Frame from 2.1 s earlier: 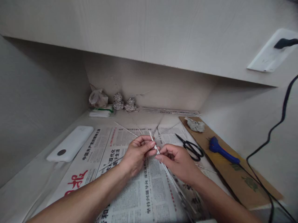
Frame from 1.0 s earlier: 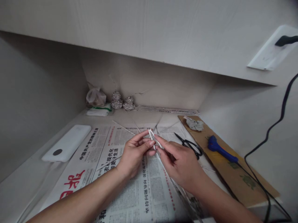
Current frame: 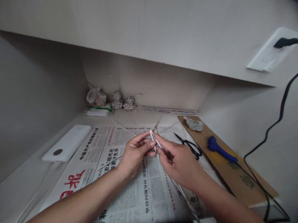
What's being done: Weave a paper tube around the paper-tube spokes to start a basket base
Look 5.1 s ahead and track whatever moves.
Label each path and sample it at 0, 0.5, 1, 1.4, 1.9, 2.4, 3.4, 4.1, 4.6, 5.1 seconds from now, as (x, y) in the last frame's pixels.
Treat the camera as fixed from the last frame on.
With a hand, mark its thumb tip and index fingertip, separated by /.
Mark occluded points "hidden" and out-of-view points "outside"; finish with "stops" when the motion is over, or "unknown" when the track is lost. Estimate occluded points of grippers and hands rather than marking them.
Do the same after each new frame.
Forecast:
left hand: (156, 142)/(154, 132) (157, 143)/(154, 132) (157, 143)/(155, 132) (156, 143)/(155, 133) (155, 141)/(152, 134) (155, 141)/(153, 139) (157, 144)/(155, 143) stops
right hand: (162, 153)/(153, 133) (163, 154)/(153, 133) (162, 154)/(152, 134) (160, 149)/(152, 135) (160, 146)/(152, 136) (159, 145)/(156, 141) (155, 140)/(154, 140) (154, 140)/(152, 138) stops

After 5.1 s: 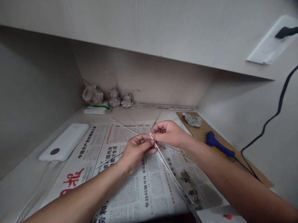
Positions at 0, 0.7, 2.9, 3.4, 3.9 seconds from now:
left hand: (155, 140)/(154, 139) (154, 138)/(153, 138) (153, 138)/(151, 137) (151, 134)/(148, 134) (149, 133)/(148, 135)
right hand: (150, 136)/(151, 136) (156, 135)/(152, 130) (190, 120)/(190, 121) (190, 118)/(190, 120) unknown

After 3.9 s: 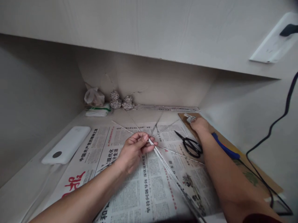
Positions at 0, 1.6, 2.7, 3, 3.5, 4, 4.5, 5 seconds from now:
pair of long paper tubes: (173, 176) (174, 173) (174, 180) (173, 180) (176, 185) (180, 190) (179, 189) (177, 188)
crumpled grey-white cloth: hidden (192, 120) (177, 129) (165, 137) (159, 153) (159, 151) (159, 159) (175, 143)
left hand: (149, 136)/(148, 138) (152, 142)/(155, 135) (153, 143)/(156, 136) (154, 143)/(156, 138) (159, 159)/(158, 143) (158, 157)/(156, 143) (158, 157)/(157, 143) (161, 163)/(159, 141)

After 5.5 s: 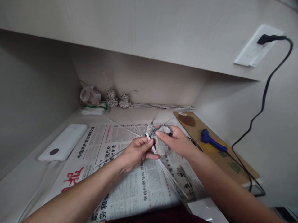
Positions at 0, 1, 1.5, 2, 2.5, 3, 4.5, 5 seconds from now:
pair of long paper tubes: (169, 175) (171, 178) (168, 169) (166, 167) (166, 167) (166, 166) (168, 165) (169, 167)
crumpled grey-white cloth: (160, 138) (164, 141) (196, 107) (186, 118) (188, 118) stops
left hand: (155, 141)/(158, 146) (160, 149)/(161, 153) (153, 138)/(157, 140) (153, 139)/(156, 138) (152, 137)/(152, 138) (149, 134)/(148, 134) (143, 129)/(142, 133) (144, 130)/(142, 135)
right hand: (156, 133)/(155, 134) (151, 140)/(151, 136) (195, 99)/(197, 100) (187, 117)/(192, 118) unknown

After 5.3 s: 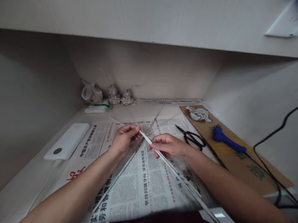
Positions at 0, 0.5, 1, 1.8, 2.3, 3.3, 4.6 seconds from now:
pair of long paper tubes: (173, 170) (169, 170) (173, 170) (175, 173) (170, 169) (174, 172) (179, 176)
left hand: (141, 127)/(140, 131) (139, 126)/(137, 130) (139, 126)/(137, 129) (143, 128)/(142, 132) (141, 126)/(138, 125) (151, 140)/(154, 137) (152, 139)/(154, 139)
right hand: (151, 145)/(149, 150) (151, 150)/(148, 153) (153, 143)/(150, 151) (157, 133)/(155, 134) (155, 135)/(156, 137) (154, 137)/(155, 140) (155, 141)/(158, 145)

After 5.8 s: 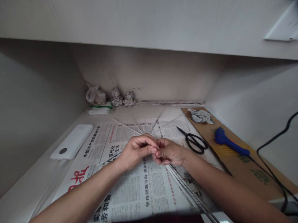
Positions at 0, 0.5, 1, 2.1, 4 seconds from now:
pair of long paper tubes: (180, 180) (175, 174) (174, 168) (180, 156) (194, 152)
star of paper-tube spokes: (147, 138) (147, 138) (147, 138) (148, 143) (144, 150)
right hand: (155, 155)/(156, 152) (151, 147)/(154, 147) (155, 141)/(156, 140) (165, 128)/(167, 128) (174, 113)/(176, 112)

